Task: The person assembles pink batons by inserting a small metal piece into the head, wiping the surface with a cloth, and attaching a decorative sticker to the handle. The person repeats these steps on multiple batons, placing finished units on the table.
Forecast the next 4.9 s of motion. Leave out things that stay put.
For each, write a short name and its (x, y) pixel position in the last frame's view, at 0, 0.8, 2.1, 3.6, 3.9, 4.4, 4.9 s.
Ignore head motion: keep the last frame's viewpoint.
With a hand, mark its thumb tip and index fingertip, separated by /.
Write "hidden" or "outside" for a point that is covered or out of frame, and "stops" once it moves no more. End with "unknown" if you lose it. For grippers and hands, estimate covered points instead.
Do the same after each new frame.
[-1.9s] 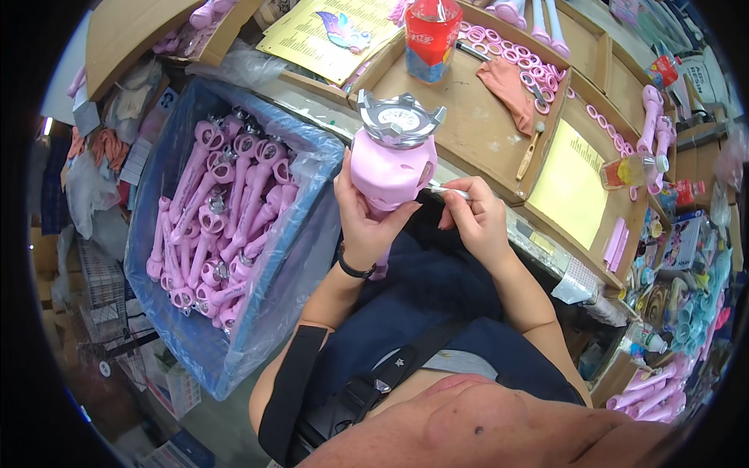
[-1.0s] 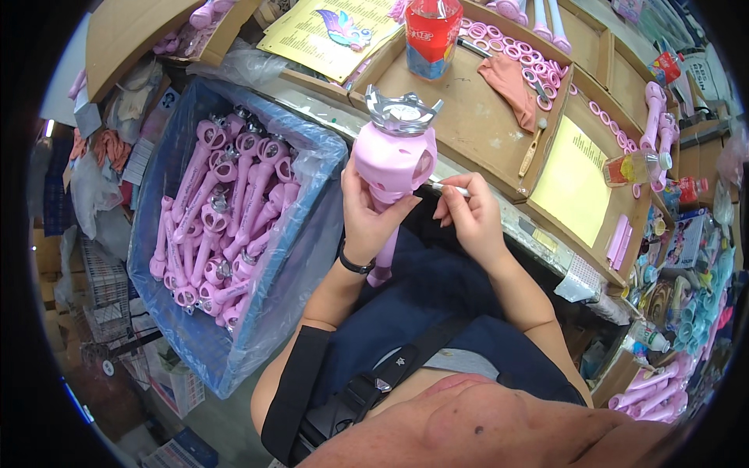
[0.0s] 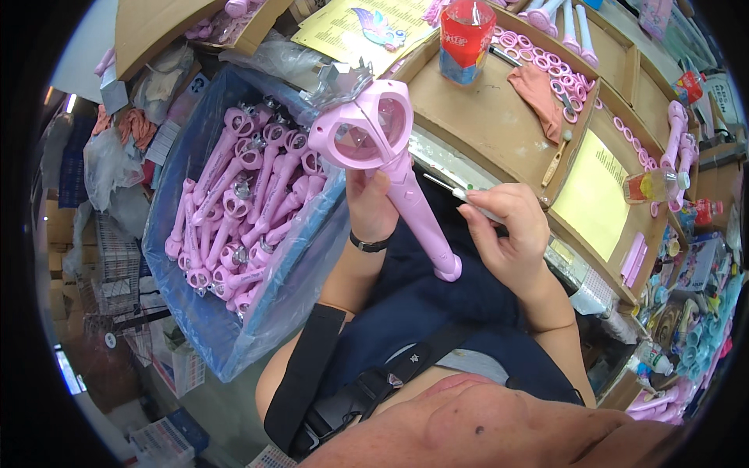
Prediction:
pink baton with silver crown: (396, 173) (403, 176) (403, 177) (435, 221) (389, 175) (372, 195) (397, 191)
small white-handled metal tool: (466, 197) (424, 177) (464, 186) hidden (469, 204) (412, 216) (437, 204)
left hand: (376, 174)/(371, 134) (383, 177)/(380, 140) (423, 196)/(373, 148) (451, 221)/(447, 182) (340, 199)/(385, 111) (343, 153)/(386, 119) (321, 206)/(399, 113)
right hand: (463, 207)/(475, 194) (432, 201)/(441, 181) (457, 194)/(468, 181) (471, 220)/(462, 230) (477, 217)/(483, 205) (436, 230)/(431, 209) (455, 221)/(452, 199)

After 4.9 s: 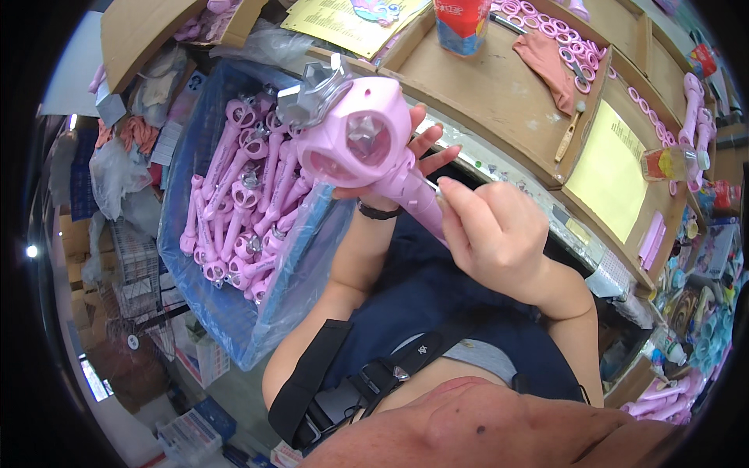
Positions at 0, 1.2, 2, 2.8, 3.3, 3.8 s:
pink baton with silver crown: (396, 175) (417, 185) (441, 209) (421, 195) (468, 183) (476, 201)
small white-handled metal tool: (435, 190) hidden hidden hidden hidden (500, 231)
left hand: (317, 197)/(392, 92) (445, 206)/(426, 152) (452, 208)/(445, 154) (464, 210)/(442, 133) (449, 136)/(481, 130) (464, 208)/(493, 188)
right hand: (457, 206)/(451, 184) (466, 178)/(471, 176) (481, 194)/(482, 186) (502, 166)/(489, 190) (503, 215)/(506, 198) (504, 238)/(507, 225)

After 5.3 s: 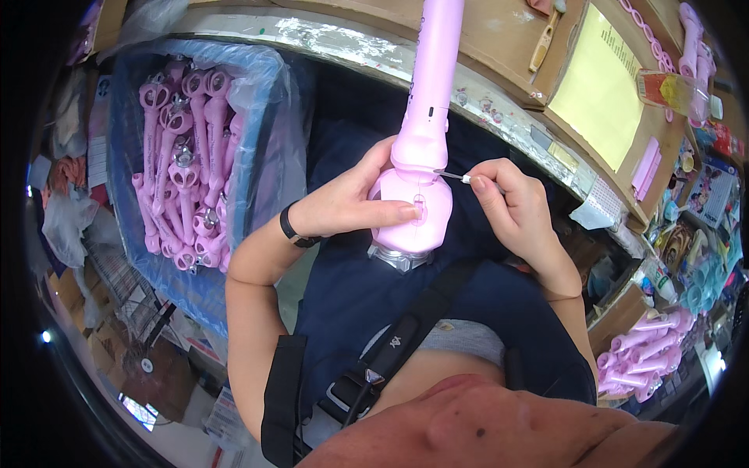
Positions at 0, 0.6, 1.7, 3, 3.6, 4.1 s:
pink baton with silver crown: (421, 150) (418, 147) (444, 127) (298, 93) (230, 130) (251, 121)
small white-handled metal tool: (463, 178) (520, 165) (422, 68) outside stops
purple and blue decorative wing: outside outside outside outside outside (256, 68)
left hand: (414, 214)/(420, 144) (416, 209)/(418, 134) (382, 134)/(409, 124) (231, 70)/(309, 43) (181, 135)/(227, 92) (190, 115)/(241, 51)
right hand: (472, 182)/(475, 179) (499, 173)/(495, 128) (454, 70)/(435, 78) (261, 45)/outside outside (283, 70)/(281, 93)

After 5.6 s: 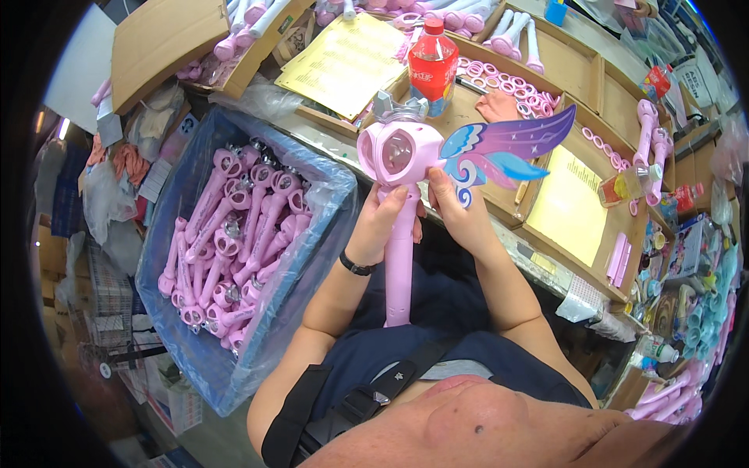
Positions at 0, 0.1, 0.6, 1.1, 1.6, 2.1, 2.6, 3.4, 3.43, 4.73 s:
pink baton with silver crown: (403, 208) (402, 208) (324, 220) (328, 221) (356, 216) (371, 216) (359, 218) (364, 198) (363, 199) hidden
purple and blue decorative wing: (501, 150) (503, 156) (407, 102) (356, 76) stops
clear text sticker: hidden hidden hidden hidden hidden hidden hidden (543, 222) (520, 223) (439, 195)
left hand: (406, 188)/(414, 183) (401, 188)/(409, 181) (296, 195)/(322, 194) (293, 198)/(326, 196) (322, 190)/(356, 194) (340, 184)/(372, 189) (324, 185)/(356, 186) (316, 212)/(335, 177) (317, 214)/(337, 178) unknown
right hand: (434, 173)/(425, 188) (435, 170)/(429, 187) (384, 144)/(396, 162) (464, 178)/(459, 175) (565, 169)/(576, 160) (569, 161)/(571, 154) (571, 164)/(572, 159) (548, 228)/(562, 222) (531, 229)/(542, 221) (454, 195)/(458, 191)

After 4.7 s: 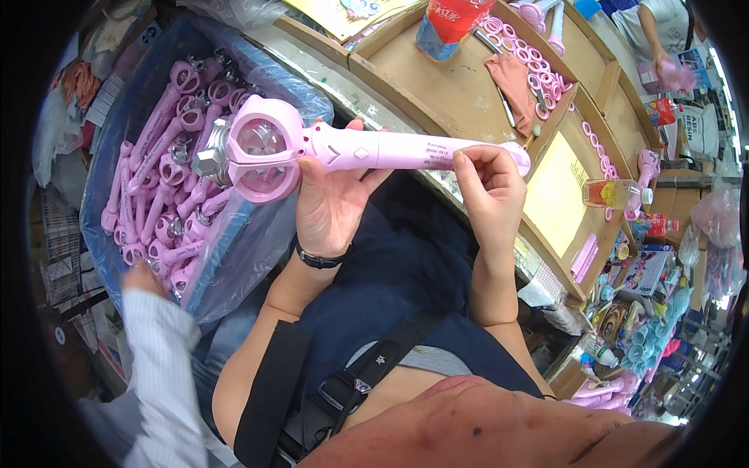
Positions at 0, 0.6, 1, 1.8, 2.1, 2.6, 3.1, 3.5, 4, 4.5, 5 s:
pink baton with silver crown: hidden (337, 144) (446, 94) (435, 121) (445, 115) (626, 93) (625, 104) (625, 112) stops
clear text sticker: (439, 153) (426, 170) (440, 159) (434, 189) hidden hidden hidden hidden hidden hidden hidden
salmon wiping cloth: (514, 87) (514, 87) (514, 87) (514, 87) (514, 87) (514, 87) (514, 87) (514, 87) (514, 87) (513, 85) (556, 168)
right hand: (458, 157)/(463, 154) (478, 187)/(509, 149) (415, 218)/(442, 195) (407, 249)/(426, 221) (413, 241)/(437, 217) (613, 106)/(609, 113) (608, 107)/(617, 116) (583, 202)/(590, 191) (559, 229)/(562, 225) (519, 124)/(530, 124) (591, 171)/(586, 165)

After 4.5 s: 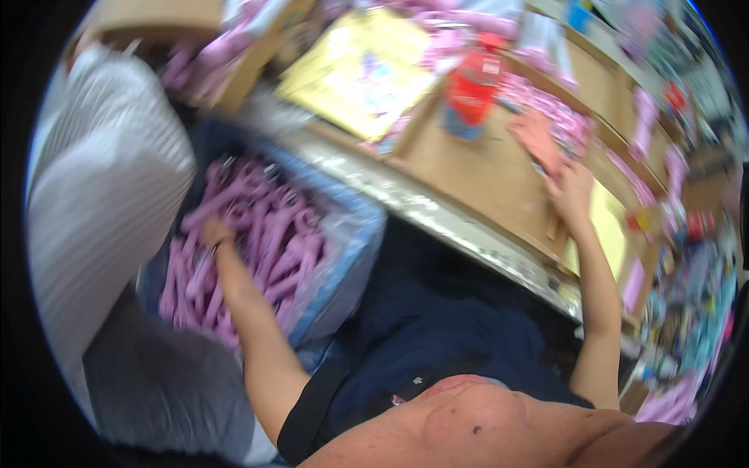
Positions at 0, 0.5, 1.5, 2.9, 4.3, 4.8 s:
salmon wiping cloth: (537, 140) (590, 219) (619, 257) (519, 253) (499, 296) (530, 269)
pink baton with silver crown: (220, 204) (212, 202) (282, 150) (558, 191) (411, 223) (442, 246)
left hand: (224, 223)/(215, 215) (238, 202)/(231, 180) (302, 150)/(283, 132) (521, 312)/(521, 268) (351, 206)/(402, 178) (437, 216)/(461, 209)
right hand: (550, 178)/(561, 174) (623, 211)/(618, 204) (643, 240)/(633, 232) (525, 252)/(515, 229) (472, 312)/(479, 289) (510, 273)/(513, 249)

